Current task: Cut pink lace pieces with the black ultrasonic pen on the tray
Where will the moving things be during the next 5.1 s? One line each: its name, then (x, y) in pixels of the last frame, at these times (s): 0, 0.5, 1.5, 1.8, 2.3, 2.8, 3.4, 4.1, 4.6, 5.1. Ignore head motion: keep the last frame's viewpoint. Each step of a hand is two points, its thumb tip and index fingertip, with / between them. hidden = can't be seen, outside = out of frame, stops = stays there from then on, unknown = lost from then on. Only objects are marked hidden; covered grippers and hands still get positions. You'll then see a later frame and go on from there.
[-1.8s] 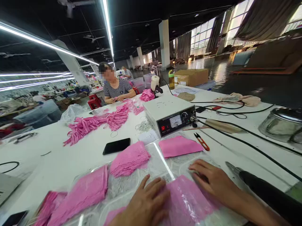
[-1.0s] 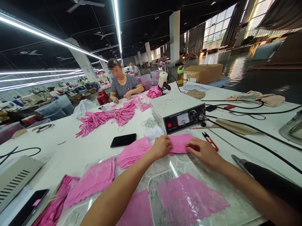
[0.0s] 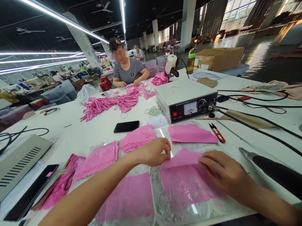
pink fabric piece: (184, 158) (191, 178) (193, 177) (192, 179) (182, 181) (171, 186) (128, 200) (126, 202) (126, 202) (126, 199)
left hand: (167, 156)/(168, 162) (172, 189)/(172, 197) (173, 188)/(174, 198) (172, 187)/(173, 198) (172, 187)/(173, 193) (168, 176)/(168, 183) (129, 189)/(126, 192) (117, 197)/(115, 204) (113, 200)/(118, 195) (115, 199)/(120, 190)
right hand: (205, 162)/(199, 163) (216, 189)/(208, 195) (218, 170)/(222, 178) (220, 172)/(224, 181) (195, 185)/(189, 188) (181, 166)/(172, 168) (154, 175)/(152, 178) (152, 177)/(153, 182) (154, 190)/(154, 199) (152, 180)/(152, 185)

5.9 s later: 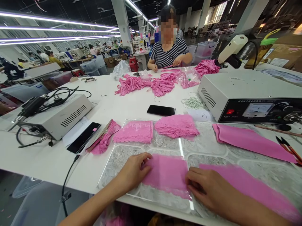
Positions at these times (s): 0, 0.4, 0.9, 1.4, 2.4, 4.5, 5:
pink fabric piece: (165, 172) (165, 175) (173, 162) stops
pink fabric piece: (243, 185) (243, 185) (246, 185) (269, 185) (259, 187) (254, 188) (254, 188)
left hand: (149, 167)/(152, 161) (147, 165)/(152, 160) (153, 163)/(156, 158) (216, 192)/(213, 188) (212, 189)/(214, 191) (262, 204)/(281, 201) (265, 207)/(281, 204)
right hand: (193, 185)/(193, 193) (192, 192)/(197, 201) (257, 177)/(250, 180) outside/(296, 200) outside outside unknown

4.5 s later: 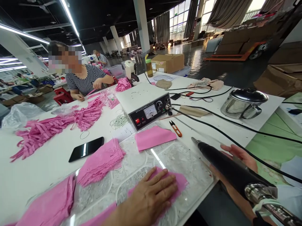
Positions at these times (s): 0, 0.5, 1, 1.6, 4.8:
black ultrasonic pen: (226, 169) (244, 149) (233, 174) (223, 172) hidden
left hand: (170, 202)/(178, 186) (172, 204)/(179, 188) (173, 206)/(180, 190) (173, 207)/(180, 191) outside
right hand: (216, 157)/(223, 147) (234, 146)/(239, 135) (253, 165)/(240, 162) (237, 164)/(230, 162) unknown

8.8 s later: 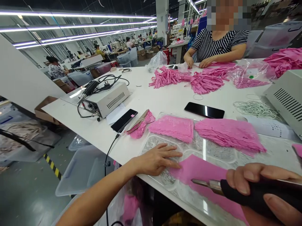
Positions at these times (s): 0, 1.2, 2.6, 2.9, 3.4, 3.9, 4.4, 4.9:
black ultrasonic pen: hidden (208, 177) (216, 166) (263, 160) (257, 157) (253, 158) (245, 159) (233, 163)
left hand: (164, 162)/(179, 168) (158, 161)/(171, 171) (158, 162)/(170, 171) (162, 168)/(176, 169) (162, 170)/(177, 173) (164, 170)/(177, 172) (163, 170)/(176, 173) (161, 170)/(175, 174)

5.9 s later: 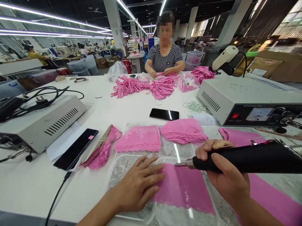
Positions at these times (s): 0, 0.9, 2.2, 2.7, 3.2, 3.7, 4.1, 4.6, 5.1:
black ultrasonic pen: (236, 160) (248, 158) (291, 164) (301, 166) (297, 166) outside outside outside outside
left hand: (156, 189)/(166, 178) (154, 189)/(166, 177) (167, 180)/(175, 176) (196, 184)/(203, 180) (196, 186)/(202, 180) (196, 187)/(204, 181) (198, 188)/(205, 182) (200, 189)/(205, 181) (209, 214)/(206, 194)
right hand: (211, 152)/(217, 151) (219, 150)/(223, 148) (258, 153)/(260, 150) (265, 155)/(264, 152) (259, 156)/(261, 153) (273, 161)/(275, 158) (279, 166)/(277, 163) (275, 165)/(275, 164) outside/(300, 179)

